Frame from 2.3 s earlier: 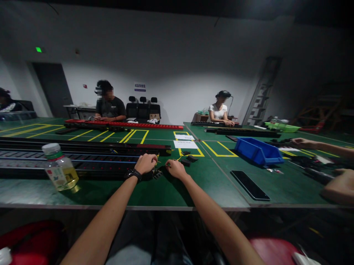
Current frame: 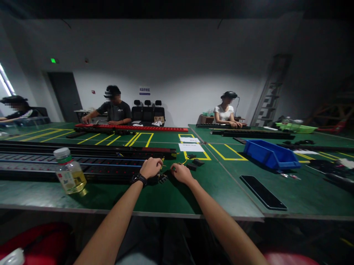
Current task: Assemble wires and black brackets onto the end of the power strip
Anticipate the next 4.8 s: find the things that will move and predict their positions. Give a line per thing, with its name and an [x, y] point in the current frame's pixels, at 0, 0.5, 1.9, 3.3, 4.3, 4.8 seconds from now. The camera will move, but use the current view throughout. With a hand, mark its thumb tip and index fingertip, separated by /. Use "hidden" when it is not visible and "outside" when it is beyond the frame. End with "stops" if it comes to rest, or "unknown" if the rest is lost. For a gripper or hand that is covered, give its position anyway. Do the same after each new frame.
black plastic bracket: [192, 168] hidden [172, 164] [166, 167] [166, 167] [169, 170]
right hand: [173, 171]/[171, 170] [191, 161]/[195, 161] [175, 164]/[175, 163] [174, 174]/[164, 163] [173, 170]/[167, 162] [173, 170]/[171, 168]

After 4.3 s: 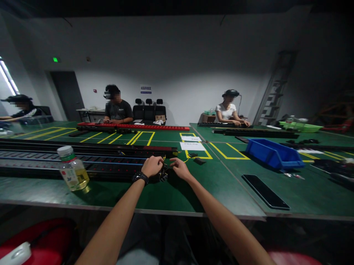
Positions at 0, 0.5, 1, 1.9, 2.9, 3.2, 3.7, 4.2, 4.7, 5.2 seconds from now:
right hand: [174, 169]/[169, 161] [175, 168]/[173, 167] stops

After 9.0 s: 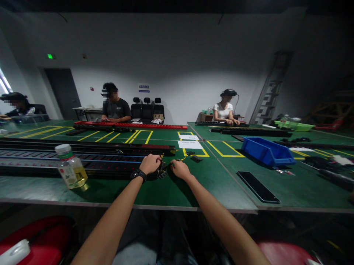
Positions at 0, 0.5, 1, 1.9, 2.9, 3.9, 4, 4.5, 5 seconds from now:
right hand: [172, 166]/[171, 165] [172, 166]/[171, 165] [172, 166]/[171, 165] [172, 166]/[171, 165] [172, 166]/[171, 164] [183, 157]/[182, 156] [194, 153]/[193, 153] [199, 157]/[201, 156] [199, 157]/[200, 156]

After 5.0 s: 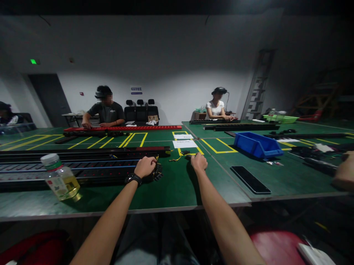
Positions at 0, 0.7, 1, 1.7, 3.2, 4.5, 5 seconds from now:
left hand: [154, 162]/[156, 163] [153, 162]/[155, 162] [154, 160]/[156, 160] [164, 159]/[163, 160] [155, 152]/[154, 154] [156, 154]/[156, 155] [156, 154]/[157, 155]
right hand: [194, 156]/[195, 155] [172, 159]/[171, 161] [166, 157]/[166, 160] [163, 159]/[164, 160] [170, 157]/[169, 159] [163, 161]/[159, 155] [162, 161]/[159, 156]

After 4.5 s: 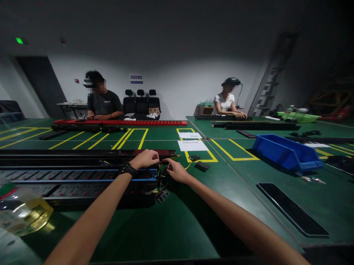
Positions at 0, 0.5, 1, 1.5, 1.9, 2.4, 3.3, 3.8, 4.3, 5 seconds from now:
black plastic bracket: [201, 166] [201, 166] [201, 166] [201, 166] [201, 166] [201, 166] [183, 161] [171, 157] [164, 165] [162, 162]
right hand: [167, 170]/[161, 162] [166, 169]/[161, 163] [165, 170]/[160, 162] [166, 170]/[161, 163] [165, 171]/[161, 163] [178, 153]/[176, 154] unknown

